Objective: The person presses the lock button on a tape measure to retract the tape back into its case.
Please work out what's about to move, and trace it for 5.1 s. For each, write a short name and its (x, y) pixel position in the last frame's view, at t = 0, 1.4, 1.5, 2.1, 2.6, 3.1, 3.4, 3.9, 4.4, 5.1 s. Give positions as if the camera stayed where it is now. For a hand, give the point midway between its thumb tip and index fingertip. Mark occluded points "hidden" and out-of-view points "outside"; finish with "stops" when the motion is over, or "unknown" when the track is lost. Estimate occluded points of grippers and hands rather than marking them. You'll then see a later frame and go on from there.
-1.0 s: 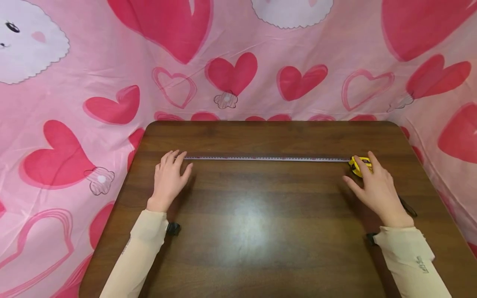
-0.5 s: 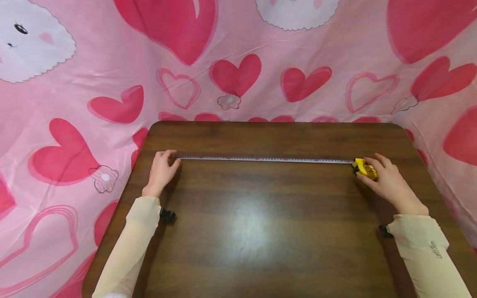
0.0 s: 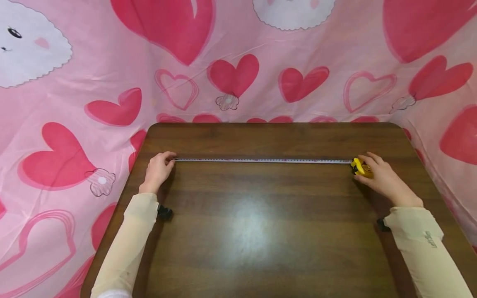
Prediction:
yellow tape measure: (362, 168) (368, 172) (371, 171) (374, 172) (377, 173) (377, 173) (378, 174) (372, 173) (369, 174) (365, 172)
right hand: (360, 167) (365, 174) (366, 174) (371, 179) (375, 181) (375, 176) (377, 175) (372, 175) (368, 175) (364, 174)

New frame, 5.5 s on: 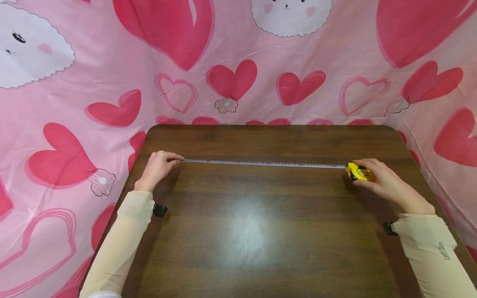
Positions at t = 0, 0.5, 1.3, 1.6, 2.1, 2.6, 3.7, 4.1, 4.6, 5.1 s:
yellow tape measure: (359, 172) (356, 174) (354, 173) (351, 173) (348, 175) (344, 175) (338, 174) (336, 174) (334, 173) (331, 173)
left hand: (179, 160) (181, 161) (185, 163) (188, 164) (192, 164) (195, 162) (205, 162) (209, 162) (213, 162) (214, 163)
right hand: (358, 174) (355, 175) (353, 175) (350, 174) (346, 176) (343, 176) (336, 175) (334, 174) (331, 173) (329, 173)

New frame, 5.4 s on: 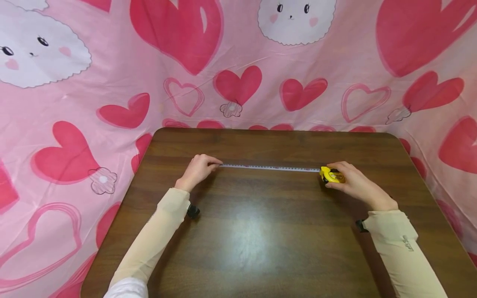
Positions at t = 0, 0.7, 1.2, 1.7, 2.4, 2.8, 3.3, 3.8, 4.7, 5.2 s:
yellow tape measure: (330, 175) (327, 177) (325, 177) (322, 176) (318, 176) (316, 175) (314, 176) (311, 177) (302, 179) (298, 180)
left hand: (220, 165) (227, 166) (231, 167) (238, 168) (246, 169) (248, 169) (252, 169) (256, 169) (266, 172) (271, 174)
right hand: (329, 176) (326, 178) (323, 177) (320, 177) (316, 177) (314, 177) (311, 177) (308, 179) (299, 180) (296, 182)

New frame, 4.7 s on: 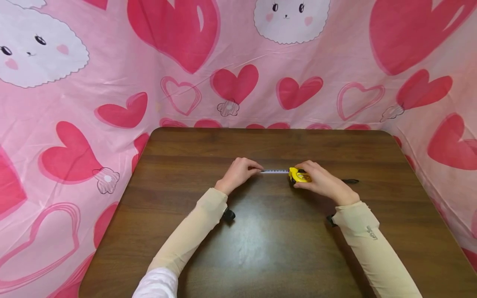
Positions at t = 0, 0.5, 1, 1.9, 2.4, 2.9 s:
yellow tape measure: (299, 176) (295, 177) (292, 179) (290, 179) (292, 180) (305, 178)
left hand: (263, 171) (269, 172) (275, 173) (282, 174) (284, 173) (265, 174)
right hand: (296, 178) (293, 179) (289, 181) (287, 183) (289, 183) (303, 180)

